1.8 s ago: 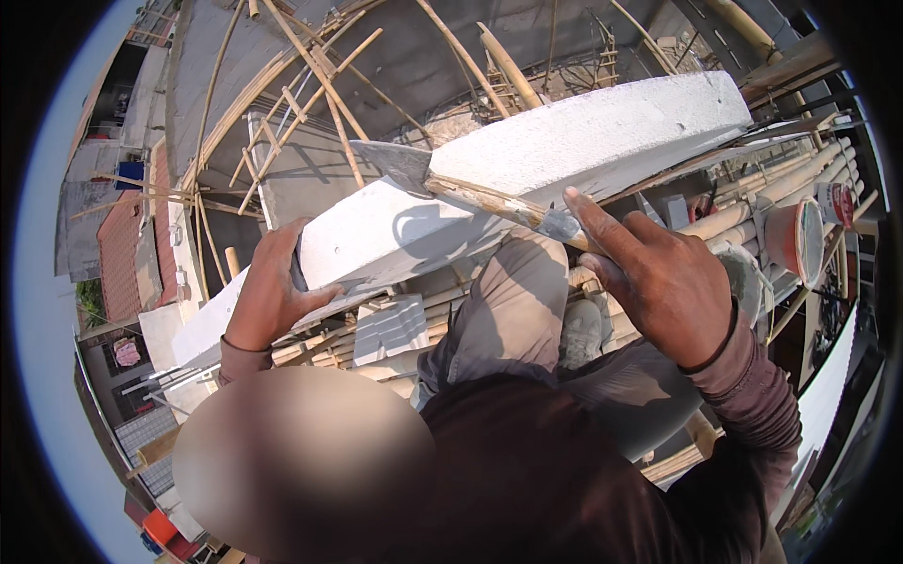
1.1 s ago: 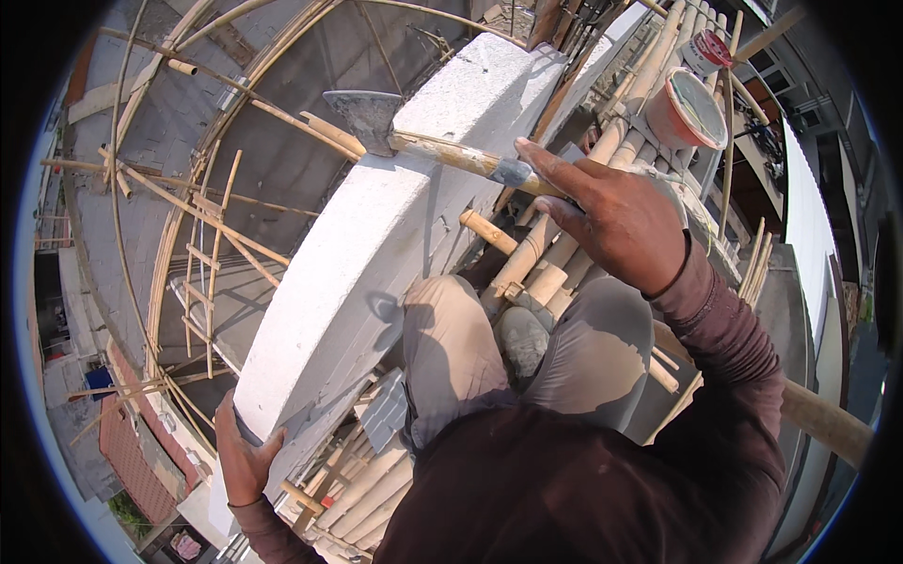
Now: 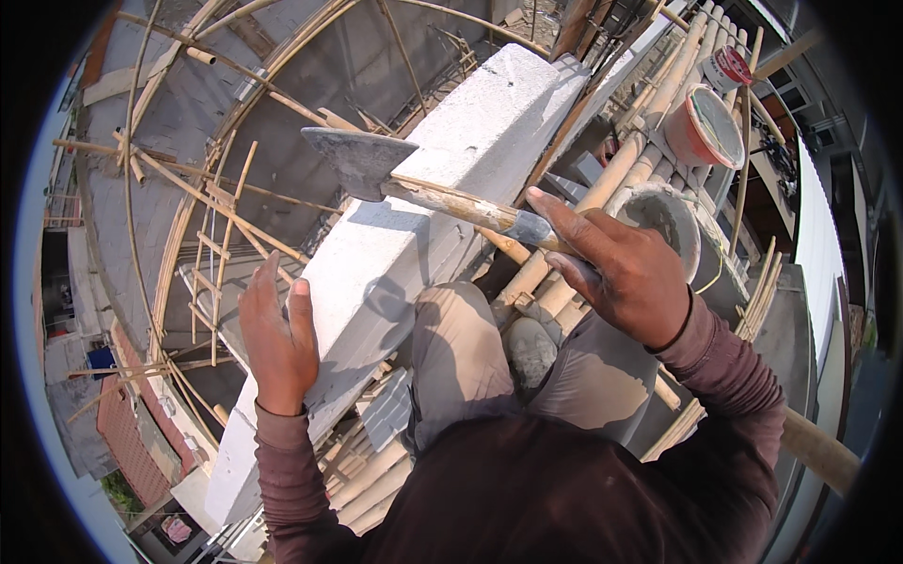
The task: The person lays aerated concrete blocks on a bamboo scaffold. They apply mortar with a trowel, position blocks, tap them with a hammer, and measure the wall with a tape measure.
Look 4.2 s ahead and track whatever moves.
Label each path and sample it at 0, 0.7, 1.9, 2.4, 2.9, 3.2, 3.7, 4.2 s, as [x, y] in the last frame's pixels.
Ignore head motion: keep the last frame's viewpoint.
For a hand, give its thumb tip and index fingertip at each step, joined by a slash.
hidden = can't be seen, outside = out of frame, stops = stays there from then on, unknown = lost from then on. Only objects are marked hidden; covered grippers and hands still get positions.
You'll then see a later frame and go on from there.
hatchet with wooden handle: [437, 199] [382, 242] [267, 384] [288, 382] [288, 381] [332, 268] [411, 202] [297, 341]
left hand: [302, 287]/[274, 258] [289, 430]/[228, 367] [290, 433]/[244, 393] [293, 433]/[243, 392] [297, 437]/[238, 389] [224, 456]/[180, 430] [299, 439]/[232, 389] [301, 431]/[249, 387]
right hand: [563, 262]/[538, 191] [523, 283]/[465, 230] [402, 364]/[322, 340] [406, 369]/[329, 345] [410, 370]/[338, 340] [452, 309]/[408, 257] [494, 269]/[477, 223] [403, 335]/[328, 311]

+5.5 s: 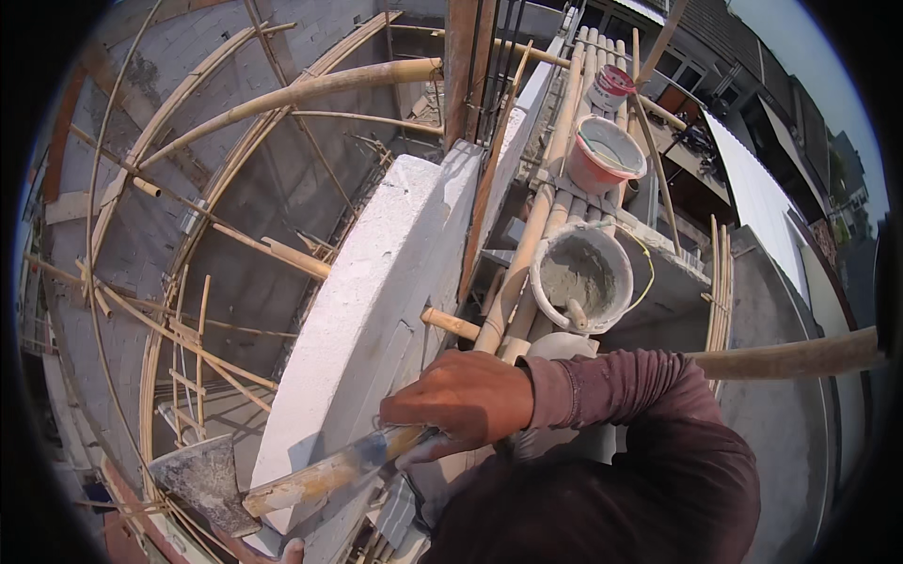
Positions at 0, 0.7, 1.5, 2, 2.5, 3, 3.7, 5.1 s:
left hand: [294, 518]/[225, 501] [363, 524]/[361, 525] [450, 560]/outside [437, 552]/[431, 554] [417, 530]/[410, 529] outside outside outside
right hand: [415, 462]/[384, 421] [466, 464]/[450, 432] [471, 410]/[454, 366] [463, 433]/[445, 394] [419, 451]/[430, 444] [427, 438]/[430, 427] [654, 458]/[659, 445] [744, 437]/[741, 420]

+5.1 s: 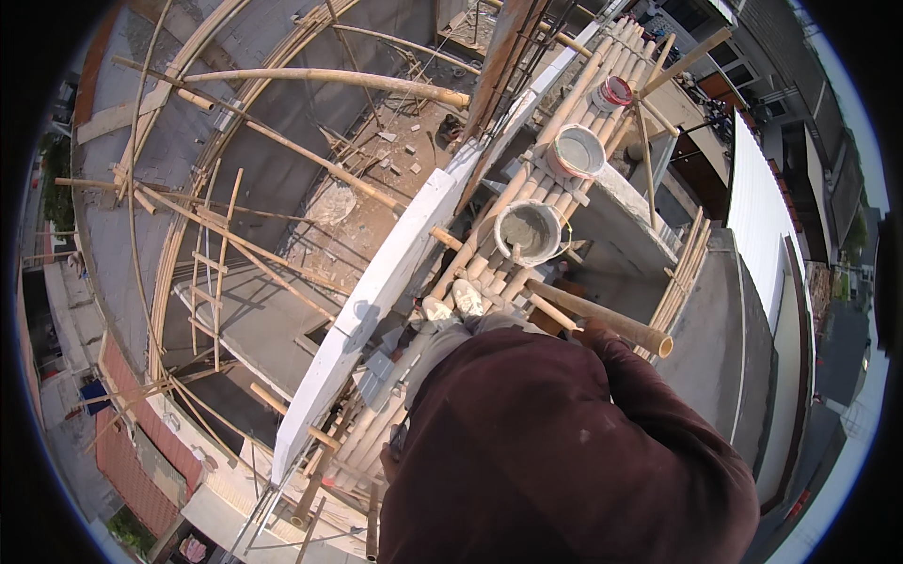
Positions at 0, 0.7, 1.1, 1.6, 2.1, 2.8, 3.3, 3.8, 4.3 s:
tape measure with yellow blade: [399, 440] [339, 361] [456, 293] [481, 326] [496, 370] [401, 319] [392, 290] stops
left hand: [404, 437]/[398, 439] [316, 387]/[329, 401] [387, 309]/[402, 302] [487, 344]/[475, 319] [497, 383]/[492, 371] [397, 335]/[400, 343] [389, 299]/[391, 308] stops
right hand: [567, 333]/[575, 329] [414, 286]/[421, 305] [430, 318]/[442, 274] [486, 345]/[484, 337] [499, 379]/[502, 378] [453, 213]/[454, 218] [440, 205]/[442, 211] stops

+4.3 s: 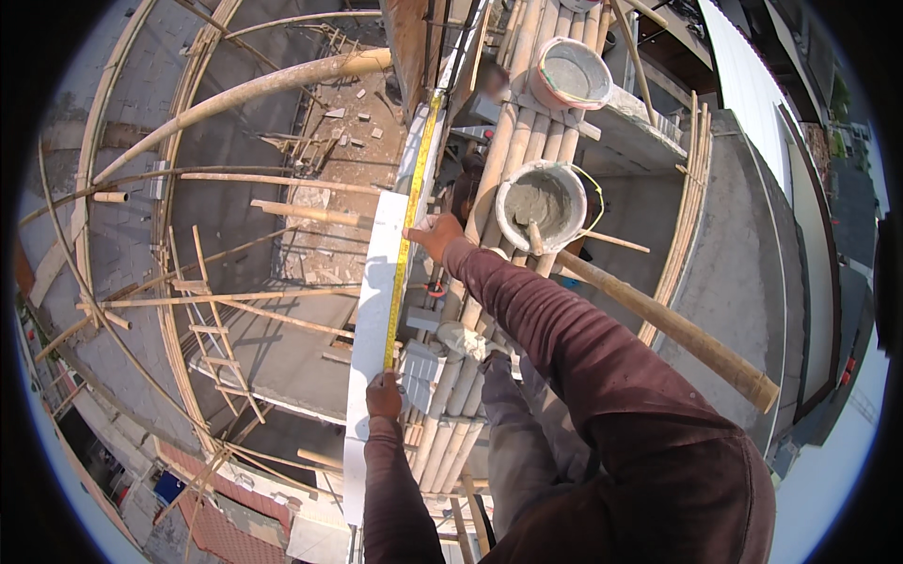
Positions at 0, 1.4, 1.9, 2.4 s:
left hand: [389, 369]/[398, 377] [494, 511]/[491, 496] [500, 505]/[499, 490] [553, 508]/[549, 504]
right hand: [404, 233]/[417, 238] [748, 299]/[748, 301] [751, 292]/[746, 310] [744, 357]/[764, 351]

